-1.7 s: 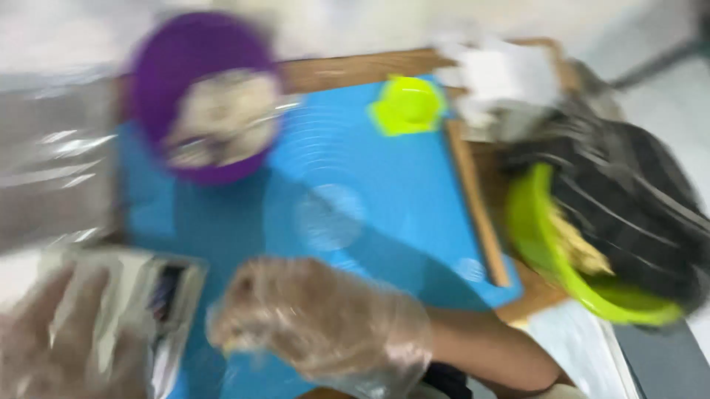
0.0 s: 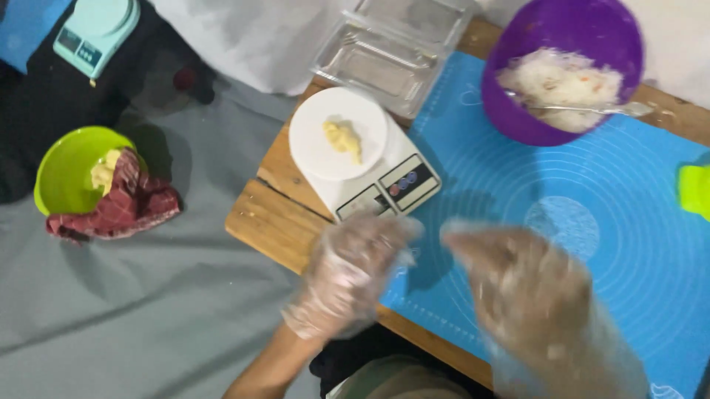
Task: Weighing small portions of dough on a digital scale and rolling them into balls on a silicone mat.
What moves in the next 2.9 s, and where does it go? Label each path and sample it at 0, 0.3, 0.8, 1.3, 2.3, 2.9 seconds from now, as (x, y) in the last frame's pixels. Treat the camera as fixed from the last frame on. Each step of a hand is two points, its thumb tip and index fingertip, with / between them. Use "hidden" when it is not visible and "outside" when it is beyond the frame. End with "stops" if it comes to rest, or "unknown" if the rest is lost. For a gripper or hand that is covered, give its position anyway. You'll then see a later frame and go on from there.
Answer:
yellow dough portion: (343, 139) (343, 139) (343, 139) (352, 140) (335, 125) (335, 125)
small pinch of dough: hidden hidden hidden hidden (365, 166) (397, 143)
left hand: (386, 262)/(386, 213) (313, 191)/(319, 183) (318, 166)/(322, 157) (288, 142)/(314, 124) (331, 120)/(301, 99) (331, 145)/(358, 128)
right hand: (479, 254)/(455, 231) (438, 165)/(416, 148) (415, 151)/(389, 132) (359, 162)/(363, 145) (370, 167)/(365, 159) (400, 156)/(394, 137)

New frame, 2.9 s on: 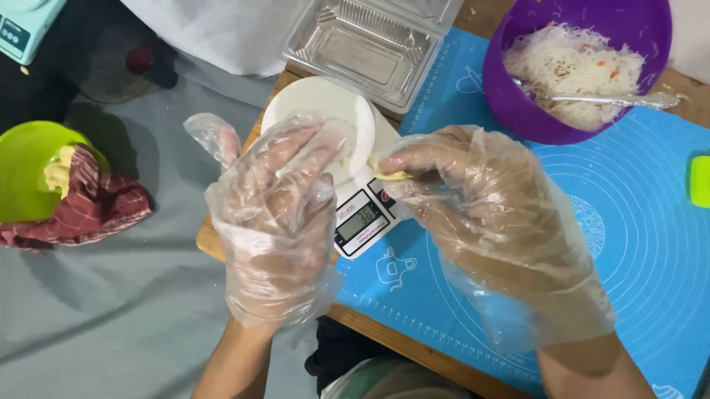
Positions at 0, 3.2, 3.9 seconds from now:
left hand: (307, 168)/(340, 149) (250, 126)/(294, 112) (319, 184)/(252, 131)
right hand: (392, 188)/(385, 168) (339, 165)/(340, 158) (360, 213)/(352, 191)

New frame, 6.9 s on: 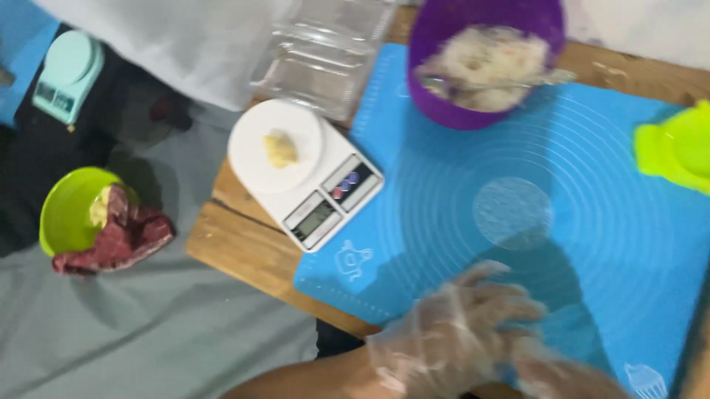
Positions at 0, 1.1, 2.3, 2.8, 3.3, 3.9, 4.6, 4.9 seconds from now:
yellow dough portion: (280, 149) (280, 149) (280, 149) (286, 152) (377, 165) (537, 187) (535, 197) (532, 211)
left hand: (516, 371)/(538, 347) (245, 200)/(230, 184) (264, 187)/(256, 164) (294, 165)/(279, 142) (273, 152)/(281, 123) (544, 205)/(556, 169) (520, 203)/(538, 173) (521, 229)/(517, 189)

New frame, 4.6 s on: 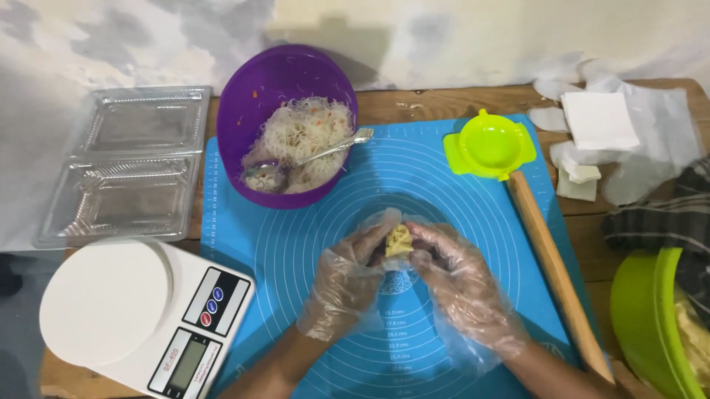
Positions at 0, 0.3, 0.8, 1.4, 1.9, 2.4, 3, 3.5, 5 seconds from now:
yellow dough portion: (398, 242) (402, 253) (408, 273) (397, 255) (403, 276) (400, 262) (405, 271) (402, 265) (400, 261)
left hand: (392, 249)/(392, 218) (403, 272)/(387, 233) (402, 278)/(411, 249) (384, 264)/(394, 242) (398, 284)/(402, 257) (400, 271)/(396, 244) (391, 291)/(400, 251) (407, 287)/(397, 251) (407, 278)/(398, 239)
right hand: (412, 261)/(407, 225) (412, 265)/(409, 240) (429, 270)/(423, 247) (408, 274)/(409, 247) (426, 270)/(421, 254) (403, 278)/(408, 248) (428, 269)/(415, 255) (419, 272)/(408, 252) (417, 284)/(415, 246)

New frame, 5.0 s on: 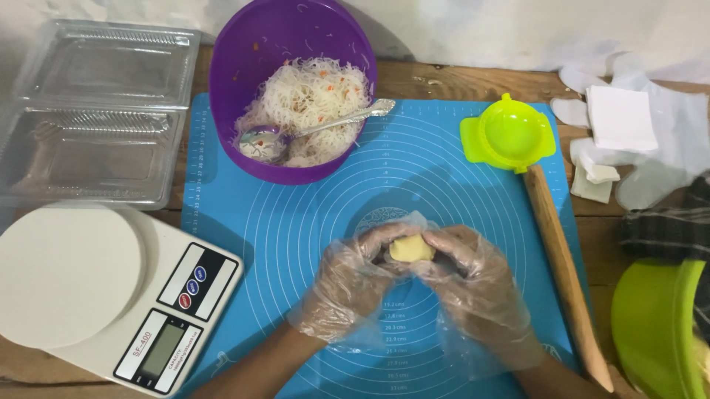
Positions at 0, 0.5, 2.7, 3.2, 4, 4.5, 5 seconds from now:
yellow dough portion: (412, 249) (420, 257) (411, 255) (418, 265) (411, 259) (416, 265) (415, 264)
left hand: (416, 268)/(411, 226) (413, 268)/(412, 225) (409, 270)/(413, 240) (407, 267)/(414, 239) (411, 262)/(410, 231) (411, 266)/(407, 245) (402, 276)/(416, 259)
right hand: (424, 275)/(427, 235) (440, 271)/(439, 247) (419, 270)/(420, 243) (436, 257)/(431, 251) (429, 268)/(419, 244) (437, 269)/(429, 256) (443, 285)/(435, 248)

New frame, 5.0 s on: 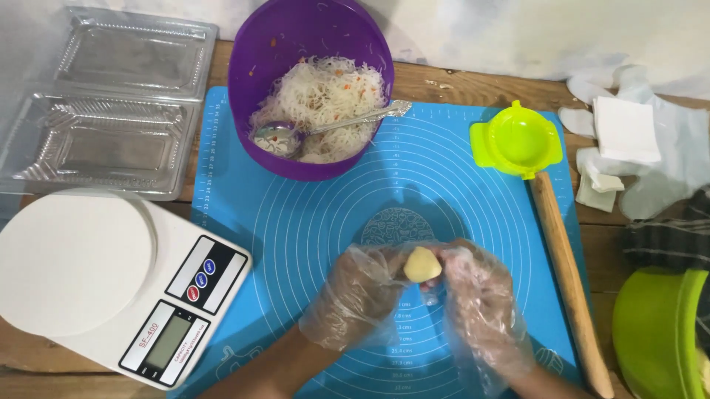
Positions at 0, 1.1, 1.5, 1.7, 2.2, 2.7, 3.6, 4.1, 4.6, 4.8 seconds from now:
yellow dough portion: (422, 265) (421, 256) (419, 255) (420, 258) (414, 248) (417, 242) (414, 251) (419, 260) (417, 248) (421, 253)
left hand: (406, 277)/(420, 260) (425, 271)/(423, 230) (424, 274)/(422, 218) (427, 273)/(423, 217) (407, 265)/(421, 227) (408, 257)/(411, 213) (407, 250)/(422, 224) (419, 263)/(432, 256) (418, 257)/(429, 219) (421, 266)/(433, 224)
right hand: (452, 286)/(445, 248) (441, 257)/(435, 253) (441, 275)/(442, 253) (444, 268)/(435, 246) (460, 300)/(456, 248) (425, 270)/(431, 244) (415, 281)/(433, 247) (443, 271)/(439, 253) (431, 270)/(436, 253) (440, 265)/(436, 251)

